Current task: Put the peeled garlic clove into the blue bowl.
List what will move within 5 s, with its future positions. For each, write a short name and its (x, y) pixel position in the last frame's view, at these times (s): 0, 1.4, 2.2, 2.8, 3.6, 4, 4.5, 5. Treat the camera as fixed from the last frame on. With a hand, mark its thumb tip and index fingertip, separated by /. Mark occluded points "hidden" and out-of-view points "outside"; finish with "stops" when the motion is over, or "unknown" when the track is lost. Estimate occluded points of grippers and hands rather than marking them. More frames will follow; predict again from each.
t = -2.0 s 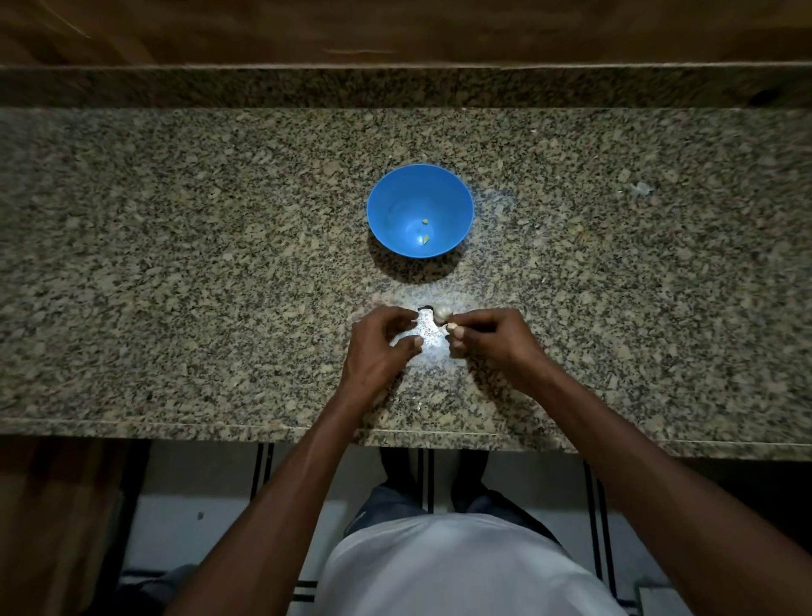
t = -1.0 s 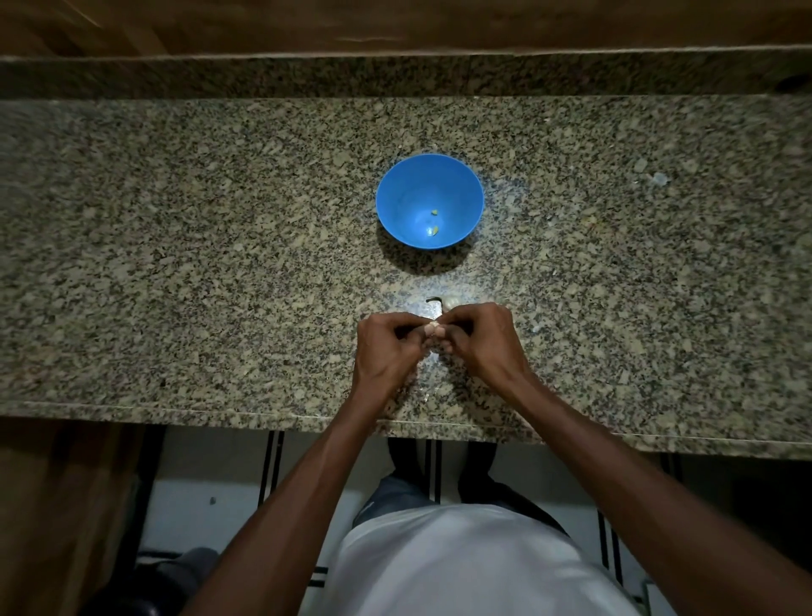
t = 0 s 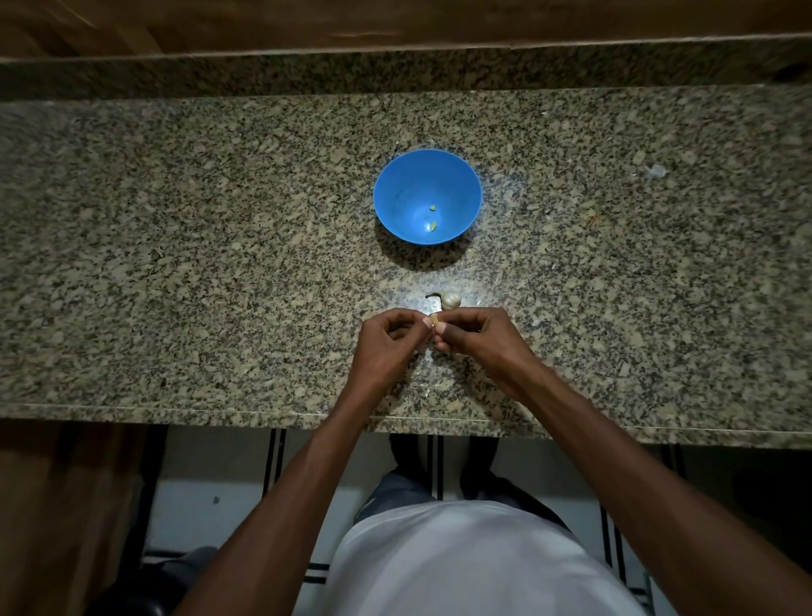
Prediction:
small garlic clove: (431, 321) (428, 325) (426, 332) (430, 335) (430, 336) (431, 339) (428, 340) (425, 322)
left hand: (427, 321)/(427, 323) (424, 328)/(423, 327) (427, 338)/(421, 330) (425, 324)/(428, 337) (413, 341)/(419, 341) (407, 347)/(420, 354) (427, 344)/(428, 350) (424, 326)/(420, 321)
right hand: (439, 328)/(435, 323) (432, 328)/(430, 324) (428, 341)/(432, 337) (438, 335)/(435, 332) (437, 339)/(435, 340) (437, 340)/(439, 340) (435, 340)/(433, 335) (427, 327)/(428, 317)

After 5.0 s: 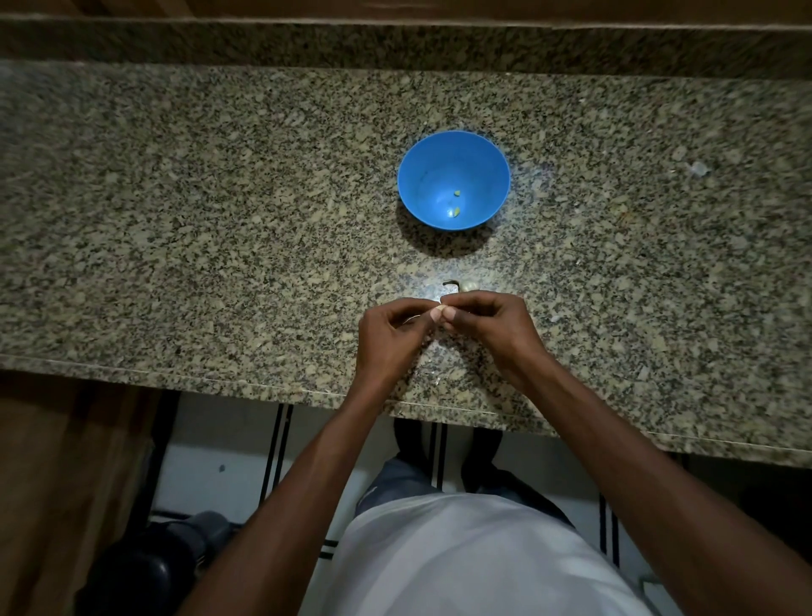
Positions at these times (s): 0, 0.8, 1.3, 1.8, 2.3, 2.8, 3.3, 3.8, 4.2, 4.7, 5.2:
left hand: (440, 313)/(436, 307) (429, 311)/(428, 307) (437, 309)/(440, 300) (445, 307)/(437, 301) (437, 305)/(433, 307) (443, 317)/(437, 308) (431, 311)/(429, 306) (432, 312)/(432, 310) (440, 314)/(439, 316) (433, 316)/(431, 331) (421, 314)/(423, 312)

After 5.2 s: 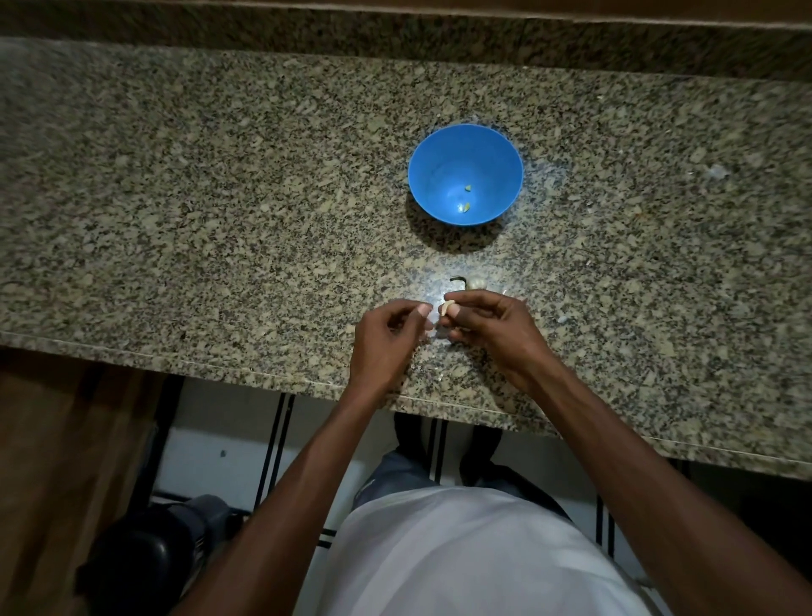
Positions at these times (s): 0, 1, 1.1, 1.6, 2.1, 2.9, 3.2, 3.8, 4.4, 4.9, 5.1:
left hand: (426, 309)/(429, 308) (441, 317)/(436, 312) (442, 320)/(434, 311) (440, 324)/(433, 305) (434, 322)/(429, 302) (424, 317)/(425, 296) (412, 331)/(429, 316) (439, 314)/(440, 306) (435, 312)/(435, 311) (437, 311)/(437, 305) (441, 309)/(439, 302)

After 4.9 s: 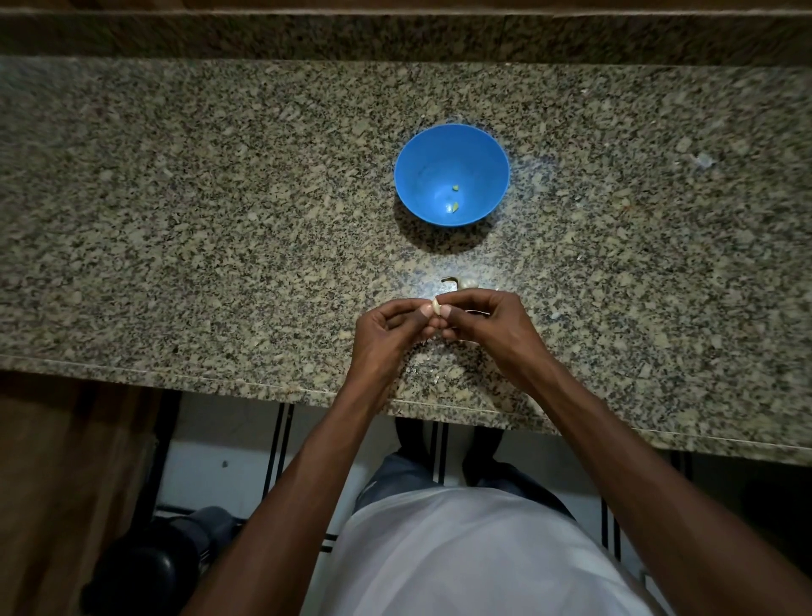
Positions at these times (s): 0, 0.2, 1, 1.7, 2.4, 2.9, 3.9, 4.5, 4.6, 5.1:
right hand: (444, 309)/(440, 302) (442, 311)/(438, 301) (438, 313)/(434, 303) (435, 311)/(433, 303) (441, 308)/(433, 307) (437, 309)/(430, 321) (434, 312)/(433, 302) (436, 320)/(433, 311) stops

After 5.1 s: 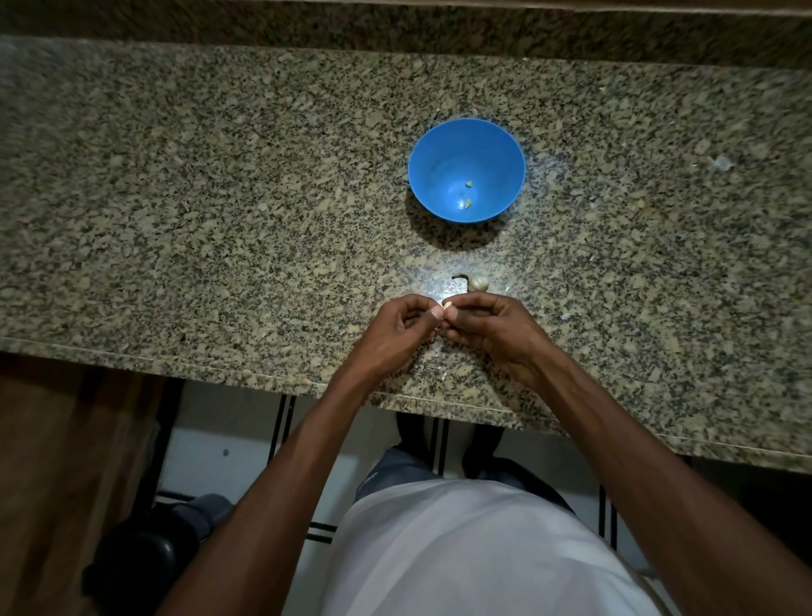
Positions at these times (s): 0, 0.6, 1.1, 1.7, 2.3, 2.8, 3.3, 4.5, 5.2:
small garlic clove: (445, 307) (442, 306) (443, 307) (443, 310) (441, 309) (452, 308) (451, 317) (453, 320) (526, 266)
left hand: (441, 308)/(444, 317) (437, 305)/(445, 319) (433, 304)/(442, 316) (439, 313)/(438, 310) (439, 309)/(436, 310) (436, 319)/(430, 318) (426, 320)/(428, 308) (430, 312)/(427, 311) (404, 297)/(424, 278)
right hand: (449, 316)/(445, 307) (448, 315)/(443, 302) (449, 311)/(447, 297) (449, 313)/(453, 296) (444, 314)/(444, 303) (455, 313)/(449, 305) (459, 320)/(457, 314) (458, 319)/(457, 308) (533, 270)/(532, 259)

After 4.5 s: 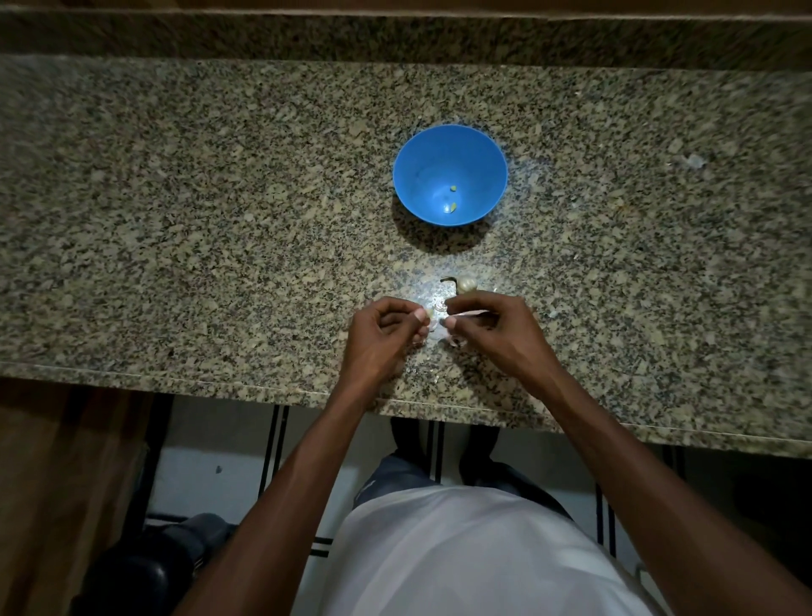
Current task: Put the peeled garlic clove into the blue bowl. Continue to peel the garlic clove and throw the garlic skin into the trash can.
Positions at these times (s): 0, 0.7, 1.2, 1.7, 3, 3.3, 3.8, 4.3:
small garlic clove: (444, 321) (513, 266) (511, 260) stops
papery garlic skin: (428, 316) hidden hidden hidden hidden hidden hidden (333, 345)
left hand: (421, 314)/(418, 314) (395, 301)/(414, 282) (363, 316)/(382, 282) (350, 346)/(362, 306) (413, 375)/(399, 325) (408, 361)/(414, 344) (404, 349)/(405, 355) (331, 351)/(329, 353)
right hand: (449, 321)/(447, 309) (520, 270)/(518, 259) (466, 338)/(453, 338) (494, 360)/(484, 346) (442, 374)/(440, 344) (431, 366)/(422, 349) (431, 364)/(428, 369) (351, 335)/(349, 344)

